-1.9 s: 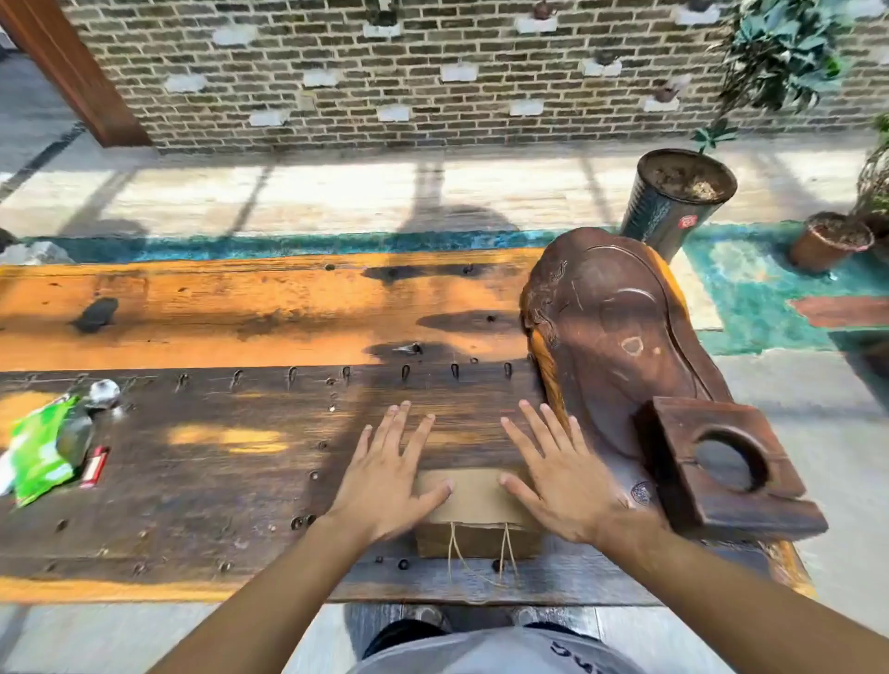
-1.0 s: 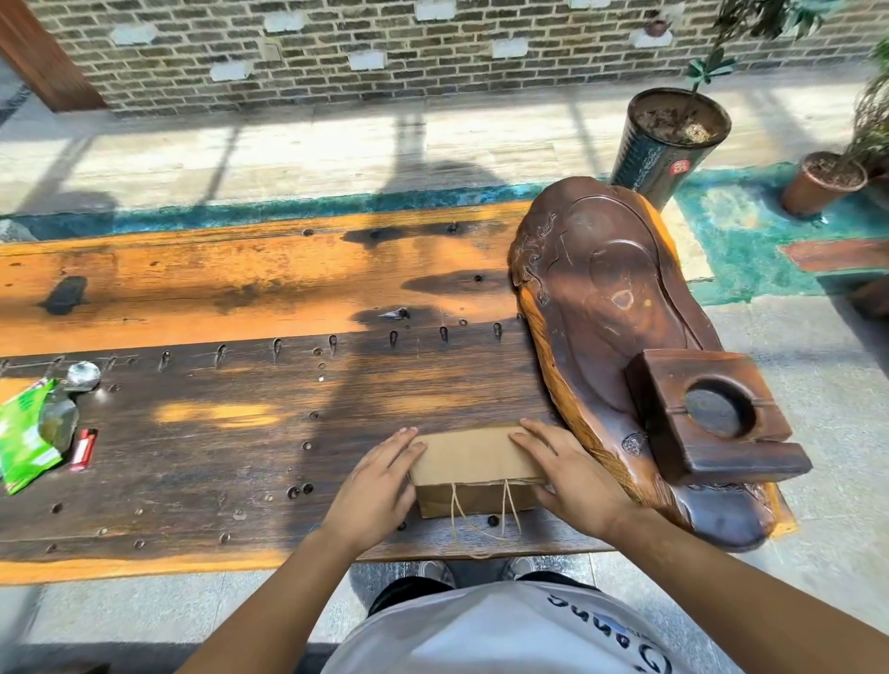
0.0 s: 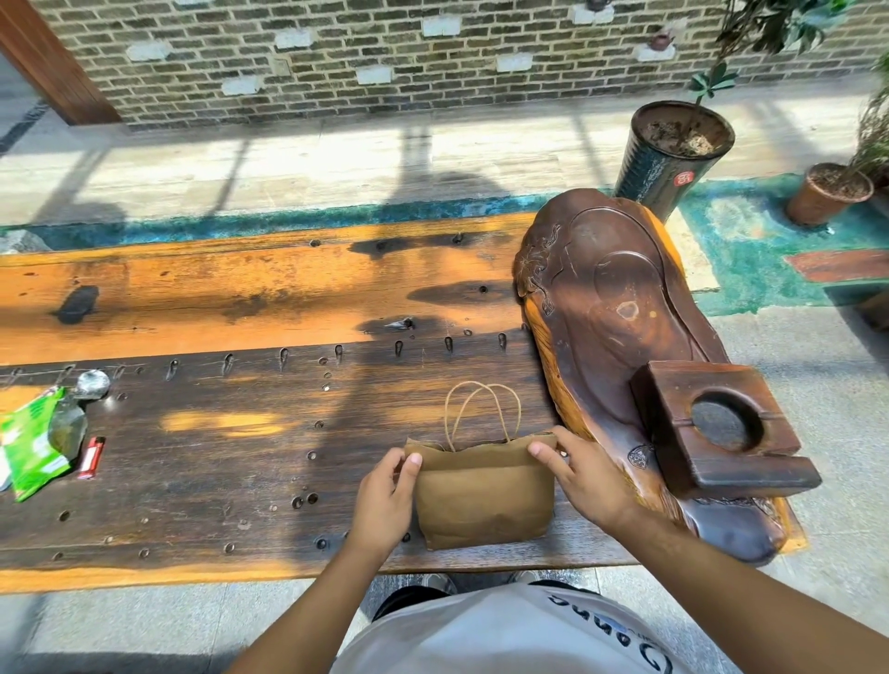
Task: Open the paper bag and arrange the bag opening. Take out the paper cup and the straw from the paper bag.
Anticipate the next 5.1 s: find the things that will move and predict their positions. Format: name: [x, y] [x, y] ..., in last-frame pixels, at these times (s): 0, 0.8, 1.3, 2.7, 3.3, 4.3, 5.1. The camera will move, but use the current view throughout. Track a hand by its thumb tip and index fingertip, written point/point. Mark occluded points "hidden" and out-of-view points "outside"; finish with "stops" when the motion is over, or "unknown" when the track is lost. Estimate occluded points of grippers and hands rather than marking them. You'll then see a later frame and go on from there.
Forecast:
brown paper bag with handles: [482, 492] [478, 495] [464, 501] [462, 505] [468, 480] [466, 473] [459, 458]
left hand: [418, 457]/[416, 482] [432, 453]/[410, 453] [470, 436]/[464, 461] [476, 453]/[465, 458] [415, 461]/[419, 447] [407, 459]/[405, 441] [441, 469]/[413, 435]
right hand: [530, 451]/[537, 454] [518, 469]/[533, 479] [490, 502]/[479, 471] [489, 460]/[483, 472] [526, 452]/[540, 478] [516, 439]/[508, 438] [475, 433]/[458, 430]

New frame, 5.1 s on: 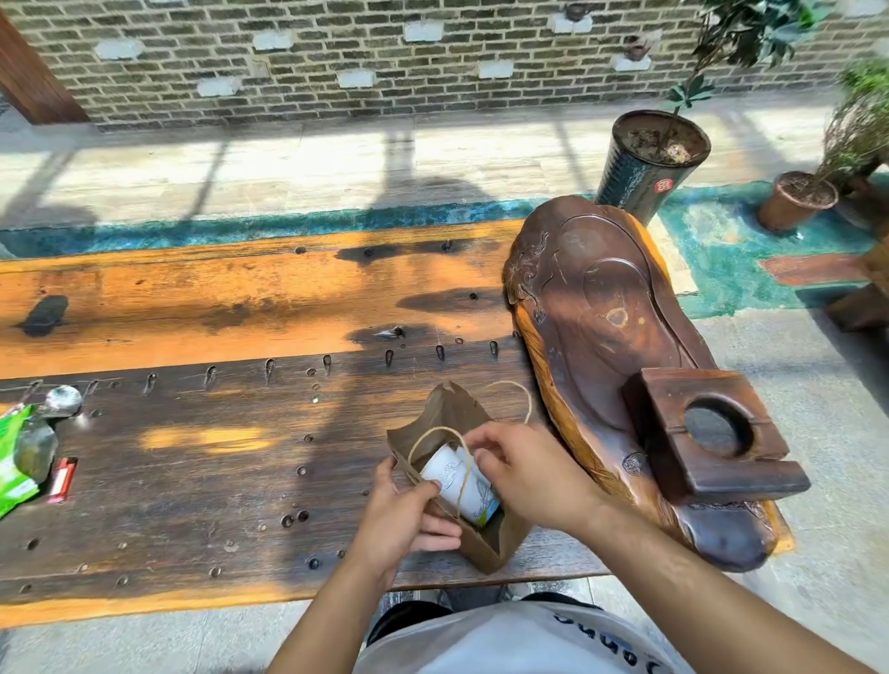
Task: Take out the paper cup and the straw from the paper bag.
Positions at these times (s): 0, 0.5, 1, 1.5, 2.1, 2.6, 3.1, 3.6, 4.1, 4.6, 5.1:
brown paper bag with handles: [461, 475] [482, 460] [482, 463] [486, 489] [467, 499] [464, 515] [474, 508] [479, 507] [481, 504] [486, 507] [488, 499]
white paper cup with lid: [460, 484] [460, 484] [460, 484] [460, 484] [421, 512] [422, 516] [429, 519] [456, 520] [492, 518] [498, 520] [504, 509]
left hand: [441, 486]/[411, 451] [423, 488]/[438, 479] [448, 498]/[393, 439] [469, 518]/[425, 489] [398, 509]/[397, 521] [390, 512]/[392, 507] [395, 505]/[394, 497] [399, 505]/[400, 498] [400, 505]/[402, 496] [416, 499]/[415, 493] [419, 504]/[420, 509]
right hand: [478, 449]/[460, 446] [428, 527]/[432, 470] [466, 508]/[443, 511] [492, 513]/[490, 509] [454, 543]/[430, 497] [460, 551]/[415, 503] [480, 550]/[435, 495] [483, 518]/[476, 495] [517, 494]/[510, 494] [504, 502]/[503, 495] [483, 522]/[484, 528]

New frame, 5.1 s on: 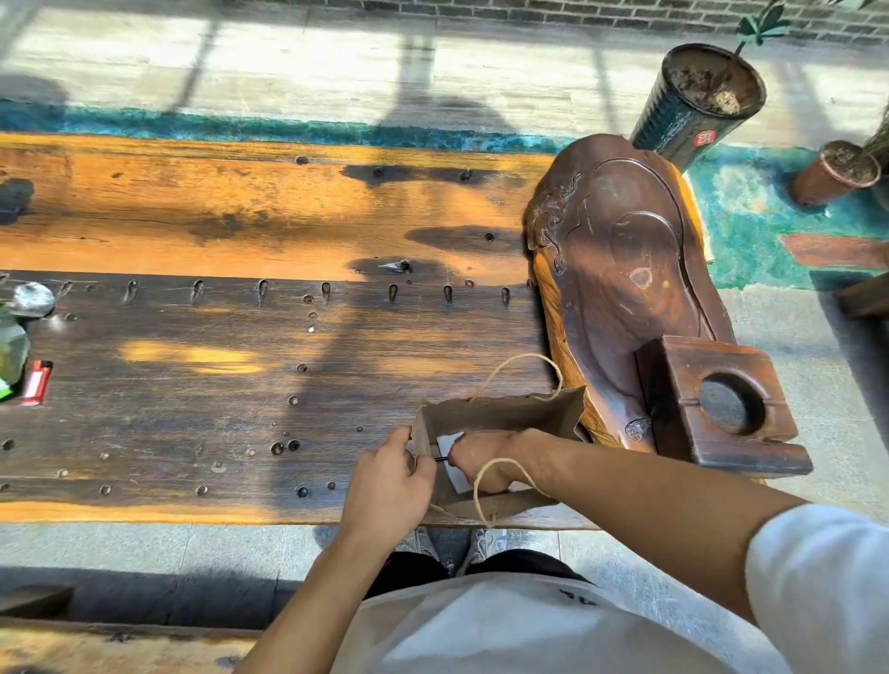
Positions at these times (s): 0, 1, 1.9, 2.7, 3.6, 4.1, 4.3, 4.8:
white paper cup with lid: [509, 467] [522, 447] [522, 447] [522, 447] [522, 447] [522, 447] [522, 447] [500, 470]
thin black straw: [442, 459] [449, 451] [435, 469] hidden hidden hidden hidden [449, 433]
right hand: [483, 474]/[483, 480] [446, 504]/[452, 515] [457, 476]/[451, 466] [451, 449]/[440, 448] [438, 433]/[435, 419] [441, 438]/[435, 425] [453, 450]/[438, 429] [513, 465]/[493, 437]

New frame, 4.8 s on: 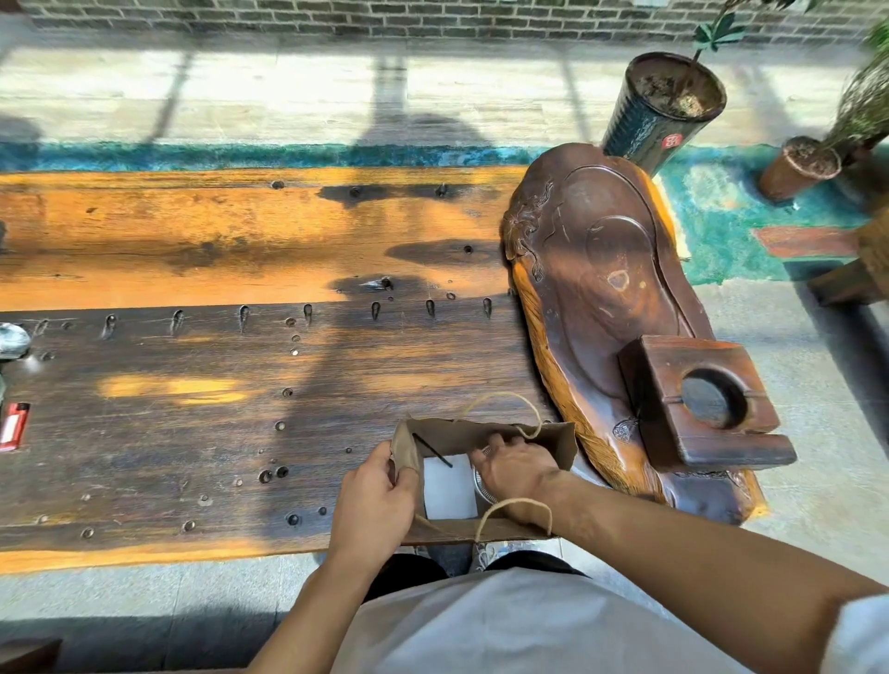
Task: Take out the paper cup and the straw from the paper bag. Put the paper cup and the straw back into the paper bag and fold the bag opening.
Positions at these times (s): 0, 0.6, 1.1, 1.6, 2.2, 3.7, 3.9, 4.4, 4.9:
brown paper bag with handles: [482, 478] [487, 477] [501, 460] [495, 463] [503, 471] [491, 499] [493, 506] [491, 510] [486, 481]
white paper cup with lid: [490, 482] [492, 482] [512, 471] [512, 471] [512, 471] [512, 471] [512, 471] hidden hidden
left hand: [405, 469]/[415, 473] [408, 464]/[413, 475] [403, 444]/[421, 447] [454, 518]/[425, 435] [450, 514]/[450, 470] [447, 486]/[458, 471] [450, 489]/[455, 487] [433, 480]/[449, 477] [414, 467]/[439, 438]
right hand: [503, 475]/[482, 449] [500, 471]/[489, 451] [619, 416]/[581, 420] [568, 508]/[559, 450] [550, 498]/[547, 465] [549, 475]/[534, 438] [529, 480]/[527, 439] [529, 471]/[521, 458] [528, 466]/[515, 437]

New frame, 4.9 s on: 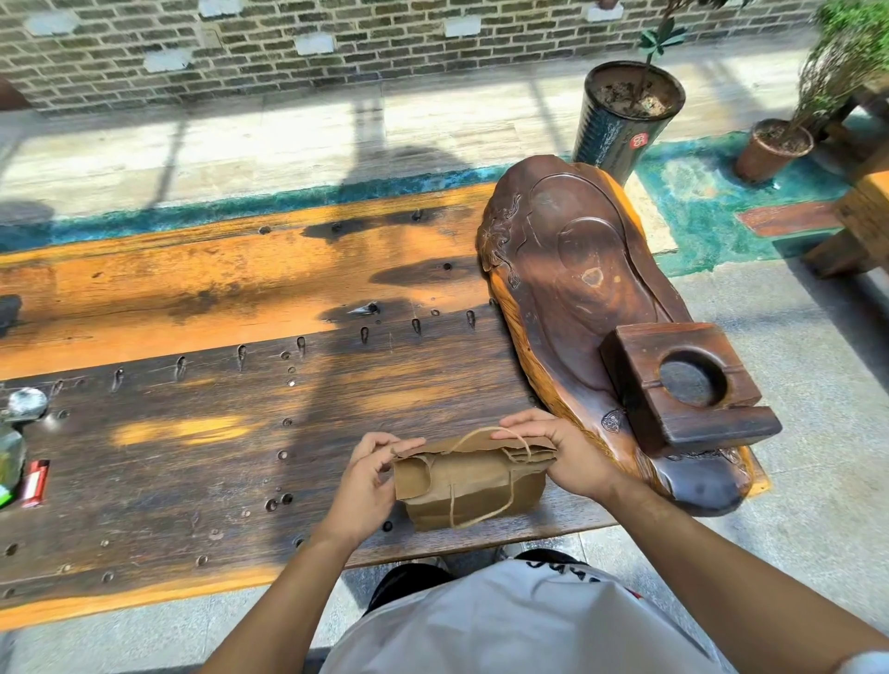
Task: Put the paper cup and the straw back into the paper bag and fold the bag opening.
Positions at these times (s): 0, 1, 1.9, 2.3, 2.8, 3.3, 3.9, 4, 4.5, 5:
brown paper bag with handles: [472, 481] [473, 464] [475, 467] [476, 464] [479, 464] [473, 459] [475, 463] stops
left hand: [402, 475]/[422, 445] [424, 446]/[421, 433] [417, 467]/[408, 439] [417, 478]/[421, 444] [427, 462]/[438, 451] [433, 458]/[433, 439] [434, 483]/[421, 444] [432, 480]/[418, 446] [426, 471]/[415, 456] [426, 467]/[434, 454]
right hand: [512, 463]/[496, 436] [521, 460]/[489, 429] [521, 467]/[499, 436] [563, 433]/[534, 424] [529, 447]/[521, 420] [519, 455]/[512, 426] [528, 475]/[521, 428] [525, 472]/[519, 420] [518, 461]/[522, 438] [522, 460]/[510, 438]

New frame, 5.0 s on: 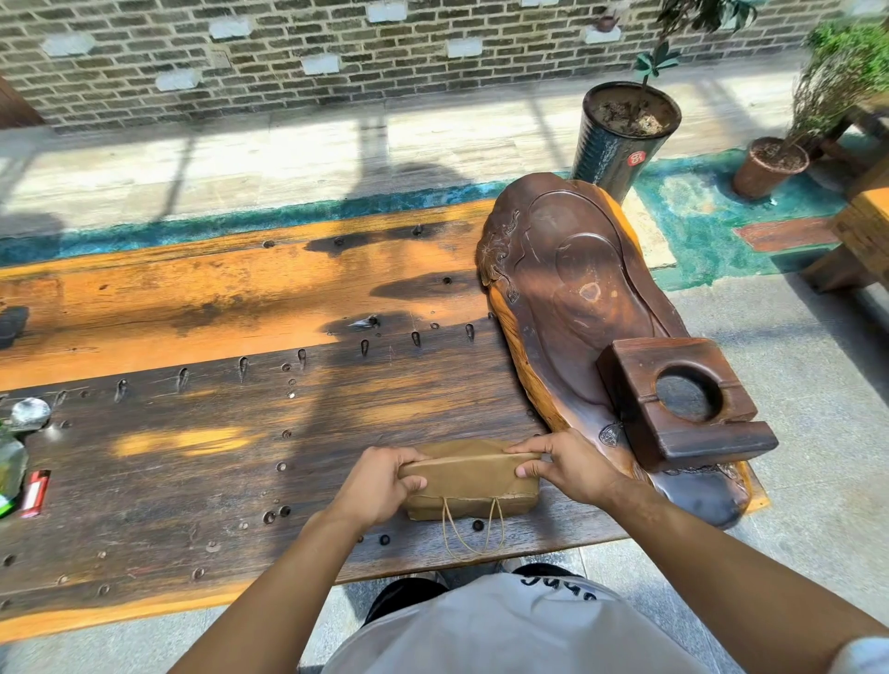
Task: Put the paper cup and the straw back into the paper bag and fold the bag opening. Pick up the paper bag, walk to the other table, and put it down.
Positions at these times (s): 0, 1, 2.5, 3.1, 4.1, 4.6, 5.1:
brown paper bag with handles: [469, 479] [470, 476] outside outside outside outside outside
left hand: [423, 480]/[431, 467] [421, 503]/[423, 458] outside outside outside outside outside
right hand: [519, 474]/[507, 451] [521, 489]/[516, 452] outside outside outside outside outside

